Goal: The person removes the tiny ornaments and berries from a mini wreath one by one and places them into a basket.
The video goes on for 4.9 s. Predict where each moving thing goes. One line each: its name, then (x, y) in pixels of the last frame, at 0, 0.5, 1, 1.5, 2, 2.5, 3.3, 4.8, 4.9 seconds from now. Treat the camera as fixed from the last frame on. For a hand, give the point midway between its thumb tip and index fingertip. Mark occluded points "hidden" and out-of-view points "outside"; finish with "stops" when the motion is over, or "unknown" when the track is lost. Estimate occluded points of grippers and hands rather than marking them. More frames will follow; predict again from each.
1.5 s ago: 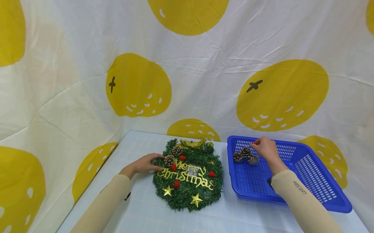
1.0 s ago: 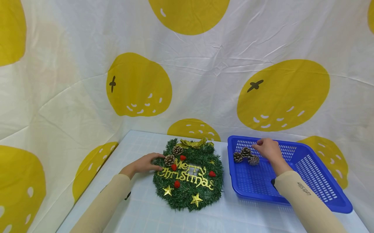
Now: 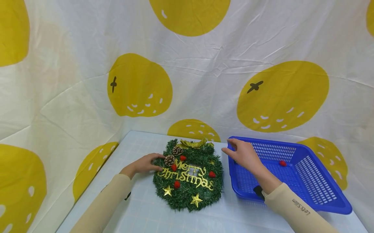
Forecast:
small red berry: (177, 184) (177, 184) (177, 184) (177, 184) (177, 184) (177, 184) (176, 184) (189, 158) (190, 156)
right hand: (225, 146) (209, 154) (196, 162) (183, 175) (175, 185) (173, 187) (175, 191) (187, 160) (188, 158)

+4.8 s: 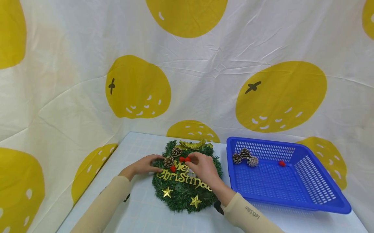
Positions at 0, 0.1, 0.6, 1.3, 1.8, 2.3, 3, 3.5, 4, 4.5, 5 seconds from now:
small red berry: (188, 159) (189, 157) (196, 143) (220, 134) (243, 137) (254, 145) hidden hidden hidden hidden hidden
right hand: (186, 161) (187, 159) (194, 145) (219, 134) (243, 139) (255, 151) (248, 145) (233, 144) (224, 145) (217, 148) (208, 154)

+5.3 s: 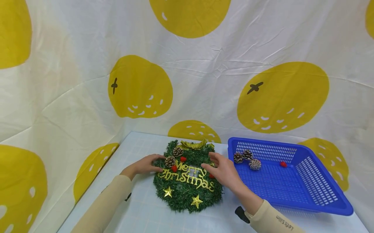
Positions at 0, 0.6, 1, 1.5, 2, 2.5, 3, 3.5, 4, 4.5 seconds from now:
small red berry: (212, 176) (212, 176) (212, 176) (212, 175) (212, 175) (211, 174) (209, 172) (206, 161) (217, 140) (242, 131)
right hand: (205, 160) (202, 168) (208, 171) (209, 173) (210, 175) (210, 174) (206, 173) (203, 161) (215, 141) (241, 131)

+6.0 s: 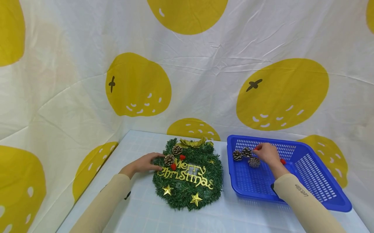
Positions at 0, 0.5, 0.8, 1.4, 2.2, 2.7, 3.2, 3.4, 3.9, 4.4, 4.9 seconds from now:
small red berry: (174, 166) (174, 166) (174, 166) (174, 166) (174, 166) (174, 166) (173, 166) (173, 166) (173, 165) (173, 166) (180, 159)
right hand: (256, 153) (257, 146) (249, 138) (217, 141) (186, 156) (178, 164) (174, 166) (173, 166) (170, 167) (171, 167) (177, 160)

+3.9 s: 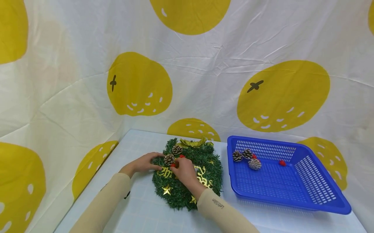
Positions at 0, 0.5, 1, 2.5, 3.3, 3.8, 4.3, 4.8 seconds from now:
small red berry: (173, 165) (173, 165) (180, 159) (220, 129) (251, 135) (257, 143) (260, 158) (260, 158)
right hand: (170, 167) (171, 167) (177, 160) (218, 128) (249, 137) (255, 146) (256, 148) (245, 138)

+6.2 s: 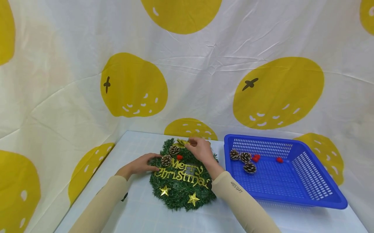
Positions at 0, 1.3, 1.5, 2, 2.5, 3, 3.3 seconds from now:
small red berry: (179, 157) (179, 157) (178, 157) (179, 157) (187, 145) (207, 129) (220, 128)
right hand: (186, 144) (176, 158) (175, 158) (177, 158) (185, 146) (205, 130) (219, 127)

